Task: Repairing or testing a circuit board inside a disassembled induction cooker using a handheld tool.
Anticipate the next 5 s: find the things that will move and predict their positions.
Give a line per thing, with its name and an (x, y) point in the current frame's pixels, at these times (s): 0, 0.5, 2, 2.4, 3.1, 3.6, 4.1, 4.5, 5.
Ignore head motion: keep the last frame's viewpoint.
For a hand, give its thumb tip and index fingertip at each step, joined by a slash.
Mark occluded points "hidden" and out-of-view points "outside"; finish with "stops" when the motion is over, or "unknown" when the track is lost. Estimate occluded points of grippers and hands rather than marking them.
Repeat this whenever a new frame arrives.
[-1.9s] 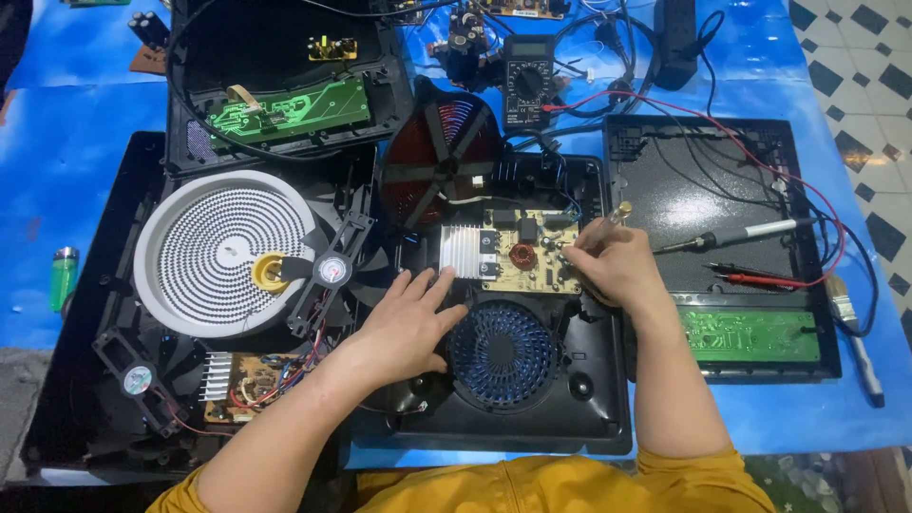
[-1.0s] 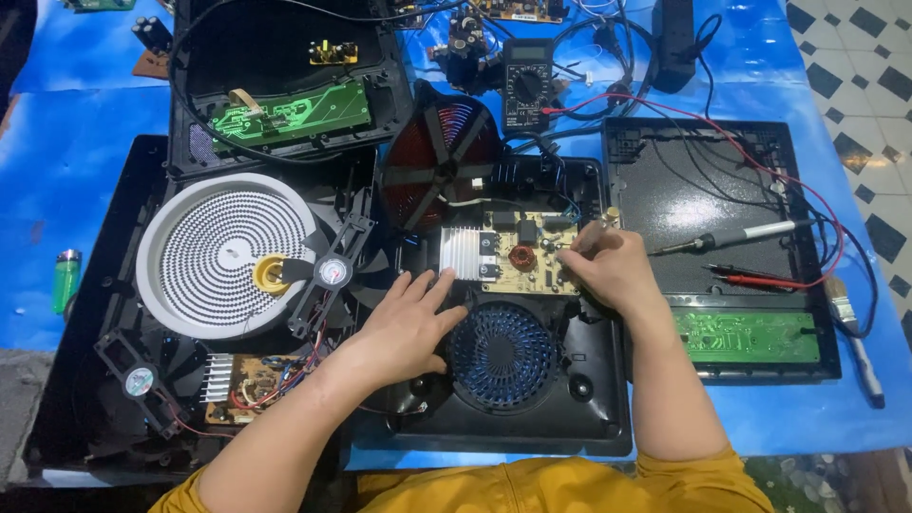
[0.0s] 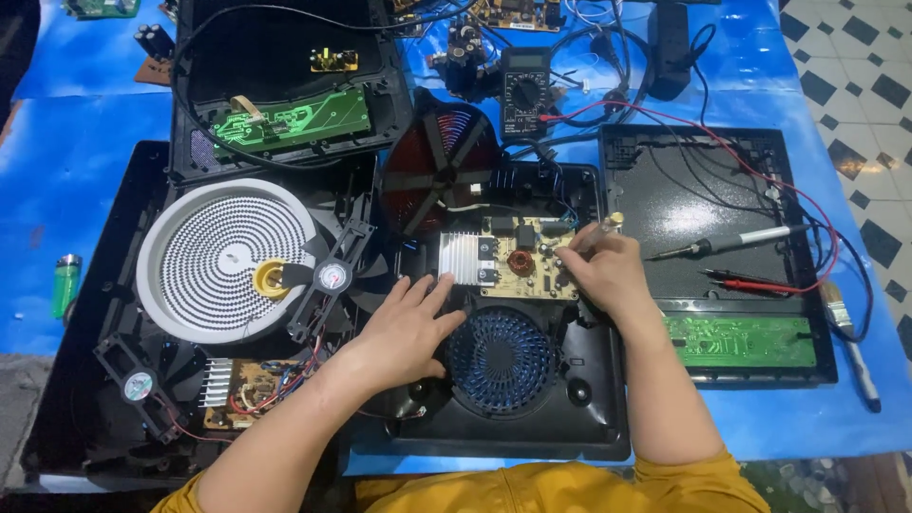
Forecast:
clear tester screwdriver with brass cap: (594, 237) (613, 236) (597, 243) (605, 241) (609, 243) (606, 240) (608, 244) (604, 244) (597, 240)
right hand: (559, 254)/(567, 254) (567, 243)/(579, 245) (568, 262)/(567, 258) (575, 266)/(572, 257) (574, 261)/(574, 255) (574, 260)/(574, 254) (573, 264)/(572, 256) (561, 264)/(565, 258) (560, 257)/(572, 255)

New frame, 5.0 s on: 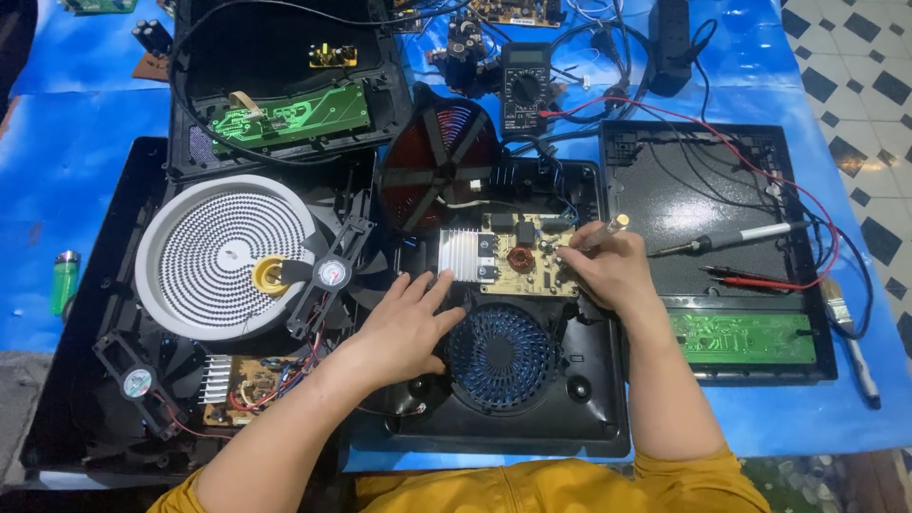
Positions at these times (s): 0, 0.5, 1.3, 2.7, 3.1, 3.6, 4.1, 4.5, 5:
clear tester screwdriver with brass cap: (597, 237) (597, 237) (602, 234) (613, 234) (606, 231) (614, 235) (615, 230) (618, 228) (607, 234)
right hand: (560, 254)/(572, 251) (559, 254)/(568, 254) (561, 255)/(570, 252) (570, 253)/(575, 242) (569, 253)/(574, 243) (569, 259)/(572, 239) (575, 255)/(582, 231) (573, 252)/(580, 235) (572, 261)/(577, 247)

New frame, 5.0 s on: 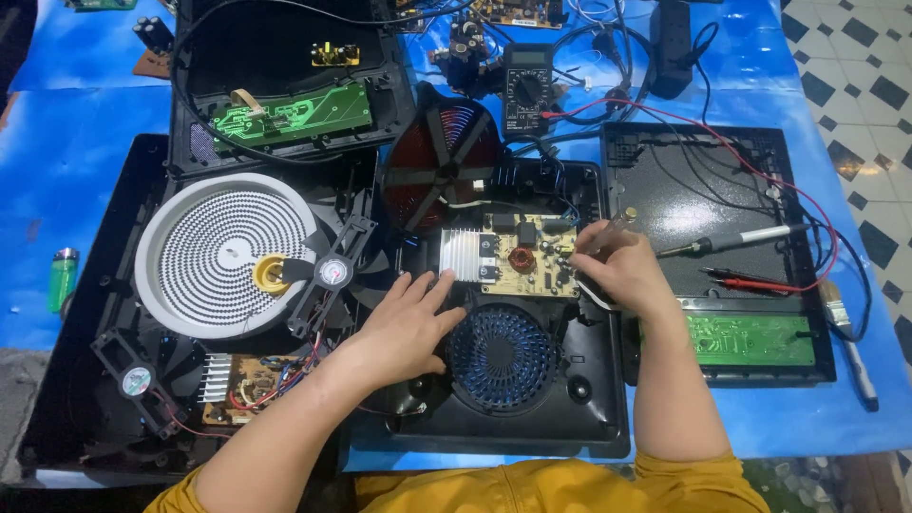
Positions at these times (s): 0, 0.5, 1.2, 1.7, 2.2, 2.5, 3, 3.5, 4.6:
clear tester screwdriver with brass cap: (607, 235) (606, 244) (589, 251) (569, 264) (583, 251) (588, 238) (600, 238) (606, 235) (610, 236)
right hand: (572, 262)/(577, 249) (565, 262)/(571, 258) (554, 266)/(560, 261) (551, 261)/(547, 261) (548, 256)/(555, 252) (549, 254)/(557, 252) (559, 250)/(561, 245) (559, 247)/(561, 242) (561, 246)/(569, 239)

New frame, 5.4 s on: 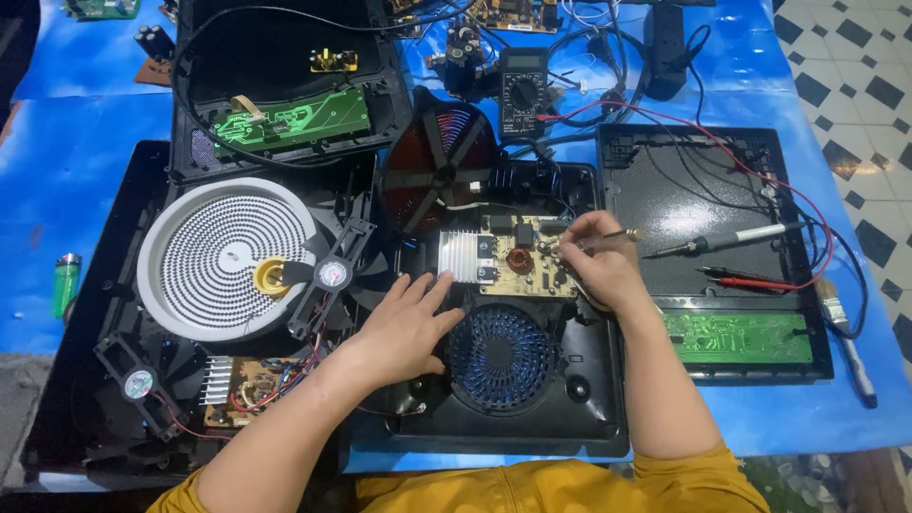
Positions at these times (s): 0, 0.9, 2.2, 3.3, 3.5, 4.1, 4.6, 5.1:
clear tester screwdriver with brass cap: (601, 241) (606, 243) (576, 249) (576, 244) (585, 241) (623, 229) (593, 236) (591, 239)
right hand: (561, 248)/(569, 231) (564, 255)/(567, 237) (543, 263)/(551, 255) (549, 259)/(555, 254) (548, 260)/(554, 255) (571, 240)/(580, 237) (558, 253)/(566, 247) (559, 247)/(564, 243)

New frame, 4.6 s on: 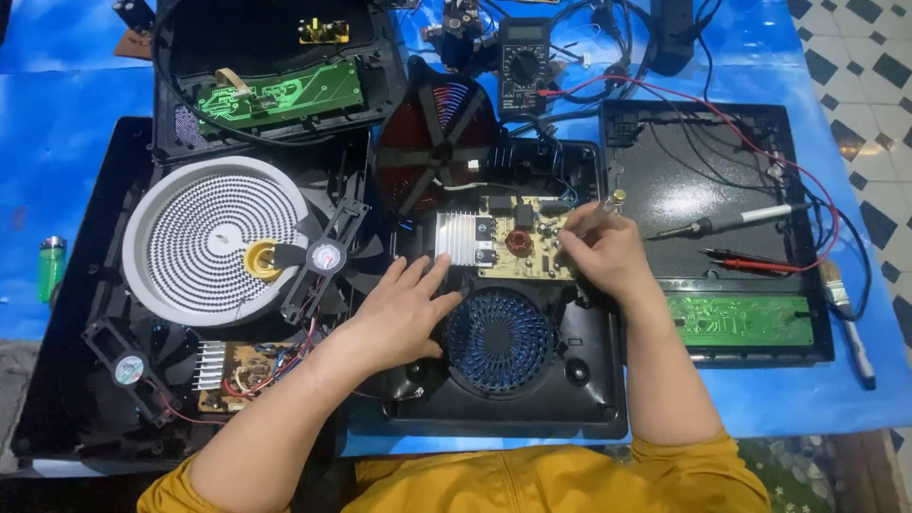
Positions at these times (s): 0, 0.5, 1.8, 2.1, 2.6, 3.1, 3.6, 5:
clear tester screwdriver with brass cap: (594, 217) (592, 220) (587, 224) (589, 226) (593, 224) (587, 229) stops

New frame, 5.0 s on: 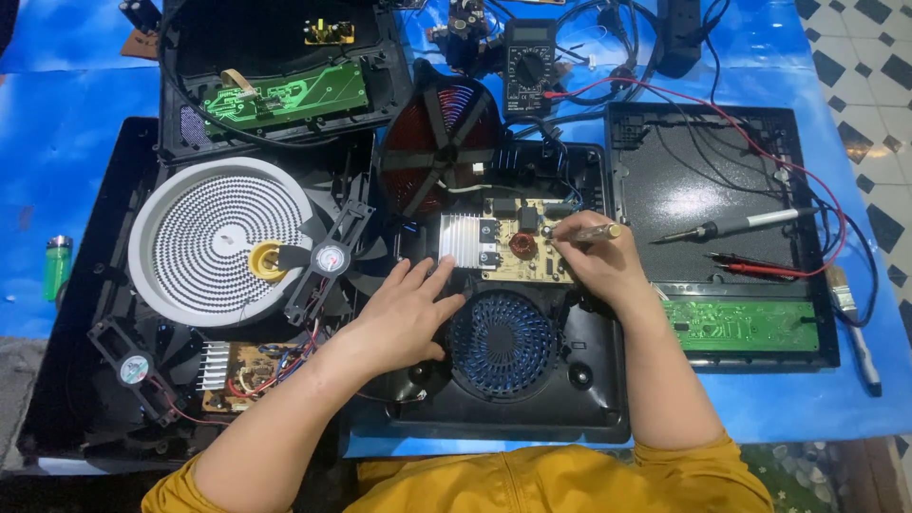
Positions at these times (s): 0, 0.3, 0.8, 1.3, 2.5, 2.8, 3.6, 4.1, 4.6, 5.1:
clear tester screwdriver with brass cap: (587, 235) (587, 233) (587, 234) (588, 232) (598, 228) (596, 223) (582, 229) (590, 230) (589, 227) (604, 222)

